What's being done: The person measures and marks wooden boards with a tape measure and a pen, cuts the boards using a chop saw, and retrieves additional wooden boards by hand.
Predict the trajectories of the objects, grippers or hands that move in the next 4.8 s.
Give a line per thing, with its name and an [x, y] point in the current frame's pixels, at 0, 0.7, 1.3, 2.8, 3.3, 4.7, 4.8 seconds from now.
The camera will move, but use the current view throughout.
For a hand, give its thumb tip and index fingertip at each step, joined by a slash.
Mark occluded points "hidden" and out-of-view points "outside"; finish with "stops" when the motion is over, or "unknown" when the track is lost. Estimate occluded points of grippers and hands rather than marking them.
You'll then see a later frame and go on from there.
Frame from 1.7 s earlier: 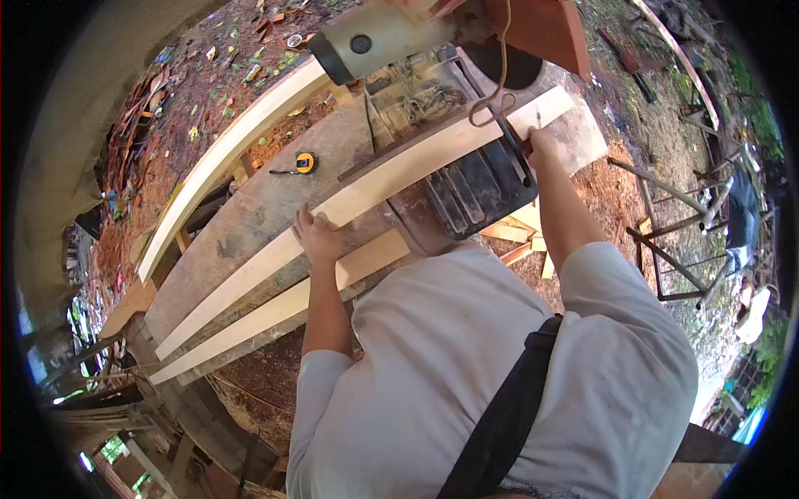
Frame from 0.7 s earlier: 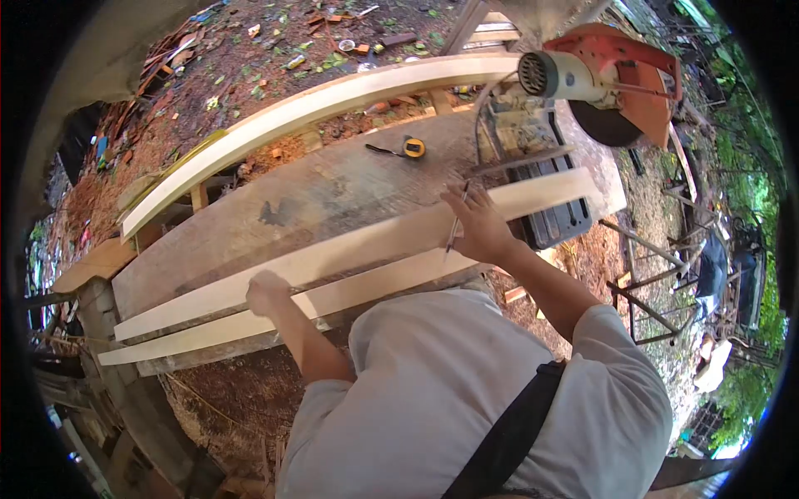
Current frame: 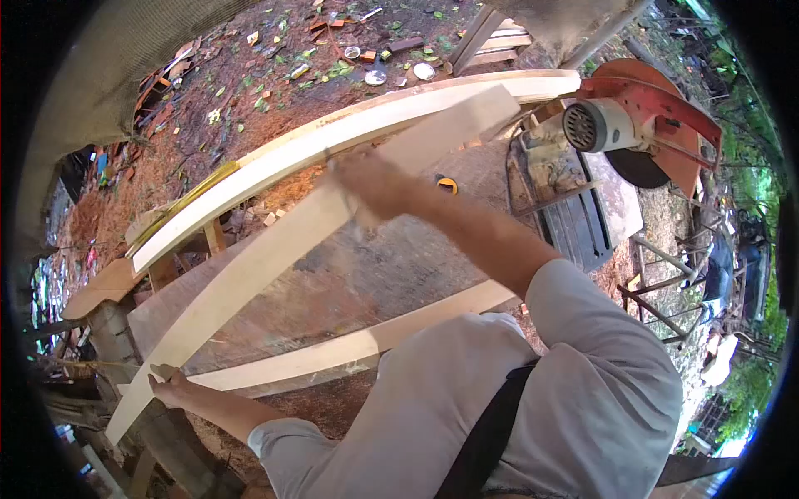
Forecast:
long pale wooden board: [306, 225] [289, 158] [297, 152] [362, 134] stops
long pale wooden board: [337, 352] [337, 352] [337, 352] [344, 356] [335, 327] [383, 254] [385, 252]
white pen: [335, 175] [389, 135] [417, 117] [466, 276] [471, 300] [555, 241] [555, 240]
left hand: [149, 371]/[153, 364] [268, 174]/[268, 169] [275, 171]/[271, 161] [334, 254]/[319, 237] [337, 360]/[331, 339] [394, 292]/[389, 281] [391, 288]/[386, 276]
right hand: [353, 213]/[326, 182] [415, 124]/[402, 103] [414, 112]/[405, 96] [451, 273]/[453, 266] [465, 301]/[469, 288] [559, 235]/[575, 214] [560, 235]/[574, 214]

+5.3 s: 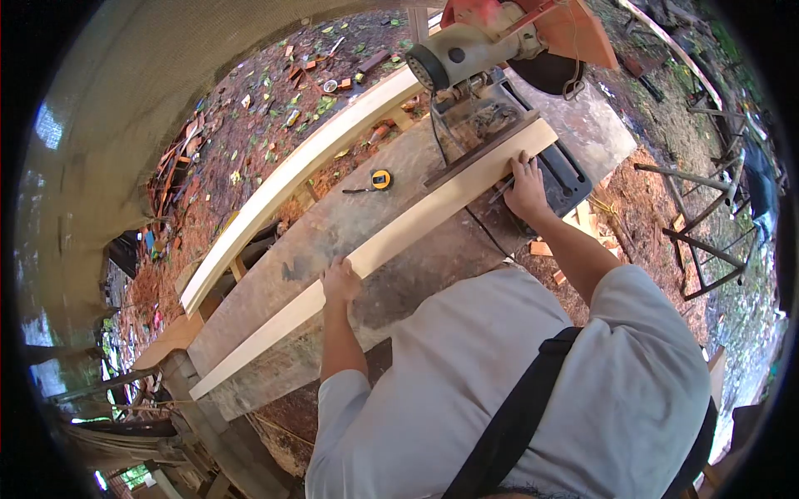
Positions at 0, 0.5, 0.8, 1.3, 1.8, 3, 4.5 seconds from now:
long pale wooden board: [372, 253] [363, 260] [370, 253] [376, 251] [385, 245] [382, 243] [417, 281]
white pen: [502, 191] [479, 210] [506, 171] [548, 110] [580, 59] hidden [583, 186]
orange and grey chop saw: [512, 44] [512, 44] [516, 32] [540, 77] [543, 96] [545, 104] [522, 35]
left hand: [351, 274]/[349, 267] [430, 233]/[412, 218] [456, 215]/[434, 204] [456, 213]/[436, 207] [457, 214]/[436, 205] [454, 212]/[435, 203] [480, 259]/[462, 245]
right hand: [502, 183]/[515, 157] [462, 178]/[446, 163] outside [550, 74]/[554, 78] [556, 90]/[565, 102] [581, 134]/[578, 136] [583, 179]/[579, 175]

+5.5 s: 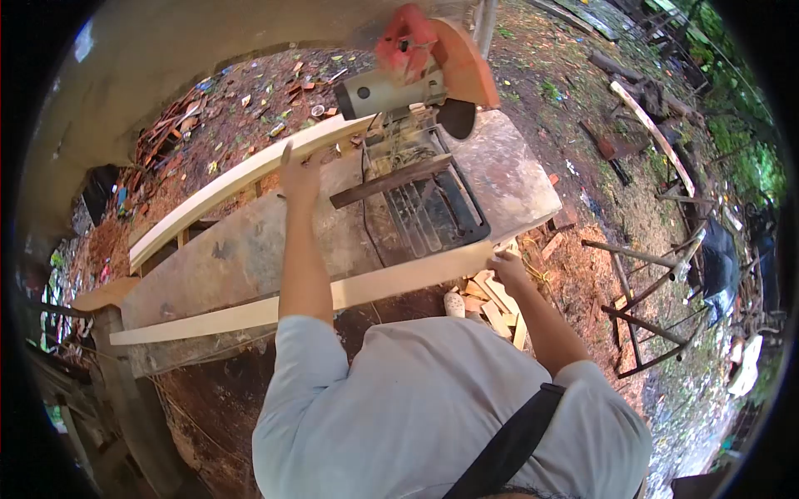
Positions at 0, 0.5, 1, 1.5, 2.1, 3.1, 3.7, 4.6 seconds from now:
long pale wooden board: [337, 293] [336, 319] [228, 336] [142, 278] [396, 249] [344, 279] [207, 320] [207, 320]
yellow and black tape measure: [306, 191] [306, 191] [306, 191] [306, 191] [306, 191] [306, 191] [309, 188] [365, 284]
white pen: [502, 247] hidden hidden hidden hidden hidden [452, 298] hidden
left hand: [317, 158]/[294, 150] [232, 328]/[240, 324] [149, 349]/[154, 328] [144, 317]/[154, 311] [284, 319]/[263, 331] [361, 282]/[356, 268] [317, 194]/[302, 186] [367, 299]/[359, 283]
right hand: [488, 260]/[489, 256] [614, 237]/[616, 242] [557, 256]/[570, 258] [644, 204]/[648, 201] [684, 128]/[656, 124] [514, 229]/[506, 231] [449, 298]/[459, 297] [361, 289]/[358, 284]

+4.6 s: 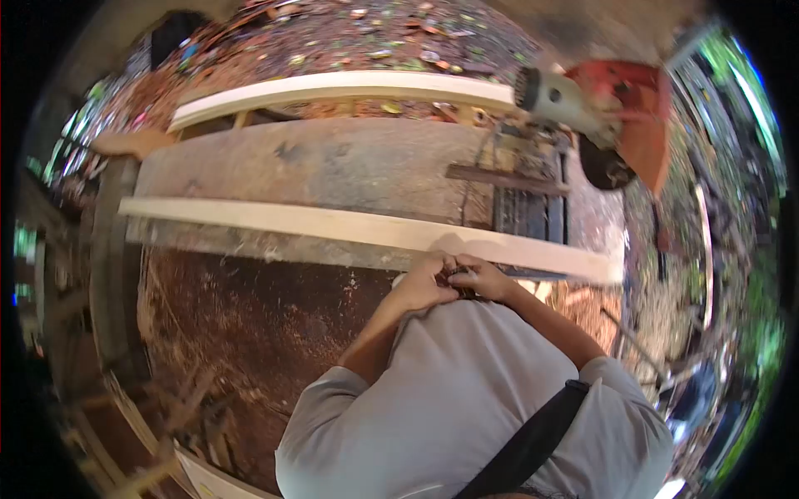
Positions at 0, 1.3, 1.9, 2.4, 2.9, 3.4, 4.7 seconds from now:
yellow and black tape measure: [457, 277] [541, 322] [344, 259] [273, 232] [295, 234] [338, 247] [622, 266]
left hand: [457, 296]/[455, 275] [215, 233]/[214, 236] [328, 318]/[329, 324] [331, 335]/[331, 336] [334, 327]/[336, 332] [345, 344]/[344, 345] [506, 261]/[507, 236]
right hand: [451, 281]/[447, 272] [555, 304]/[559, 306] [331, 253]/[344, 252] [262, 224]/[271, 224] [283, 227]/[291, 228] [322, 242]/[335, 240] [605, 270]/[609, 270]

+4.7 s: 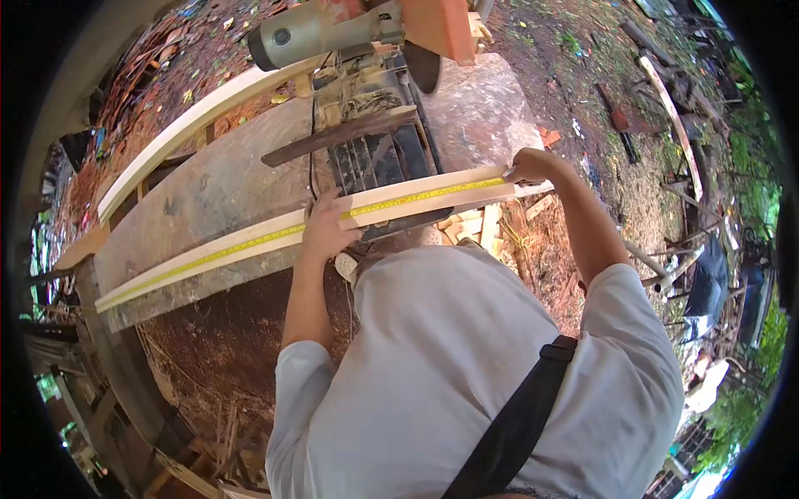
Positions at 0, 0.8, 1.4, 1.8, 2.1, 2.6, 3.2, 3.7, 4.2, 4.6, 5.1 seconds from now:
yellow and black tape measure: [518, 175] [508, 181] [502, 183] [507, 181] [501, 179] [500, 182] [493, 184] stops
white pen: [511, 171] [500, 178] [496, 180] [502, 178] [502, 174] [446, 217] [400, 180] [396, 176] stops
left hand: [354, 226]/[344, 199] [387, 247]/[375, 241] [367, 259]/[358, 258] [366, 259]/[356, 256] [368, 257]/[359, 257] [361, 255]/[354, 258] [377, 249]/[369, 248] [382, 248]/[371, 247] [382, 239]/[370, 247] stops
right hand: [509, 184]/[520, 181] [501, 186]/[500, 177] [492, 189]/[499, 179] [500, 190]/[500, 180] [499, 183]/[498, 173] [423, 228]/[422, 235] [372, 201]/[372, 201] stops

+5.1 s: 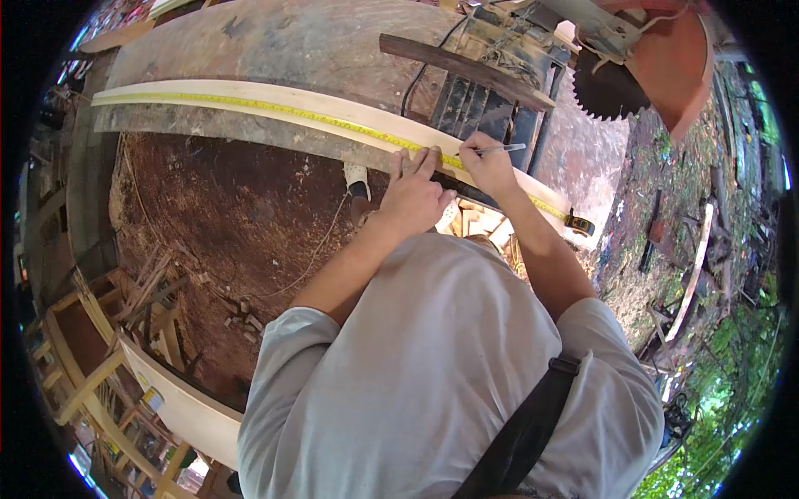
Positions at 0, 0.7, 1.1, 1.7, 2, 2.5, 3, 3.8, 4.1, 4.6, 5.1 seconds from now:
long pale wooden board: [350, 119] [350, 119] [350, 119] [350, 119] [350, 119] [350, 119] [350, 119] [331, 150] [329, 152] [354, 119] [352, 114]
yellow and black tape measure: [579, 225] [579, 222] [574, 223] [521, 209] [458, 182] [357, 132] [364, 110] [354, 21] stops
white pen: [502, 148] [586, 207] [574, 215] [536, 223] [472, 188] [354, 127] [358, 105] [575, 237] hidden hidden hidden
left hand: [451, 195]/[431, 194] [443, 196]/[429, 190] [401, 152]/[391, 143] [146, 103]/[156, 91] [169, 103]/[177, 94] [154, 87]/[161, 80] [281, 58]/[296, 61] [357, 26]/[352, 14] [296, 56]/[286, 60] [278, 89]/[282, 68] [285, 71]/[289, 53]
right hand: [463, 152]/[465, 153] [572, 192]/[579, 194] [563, 219]/[569, 217] [515, 210]/[513, 208] [451, 180]/[457, 182] [331, 126]/[352, 121] [336, 110]/[361, 105] [578, 223]/[578, 236] [552, 208]/[549, 209] [587, 176]/[583, 174] [584, 165]/[577, 163]

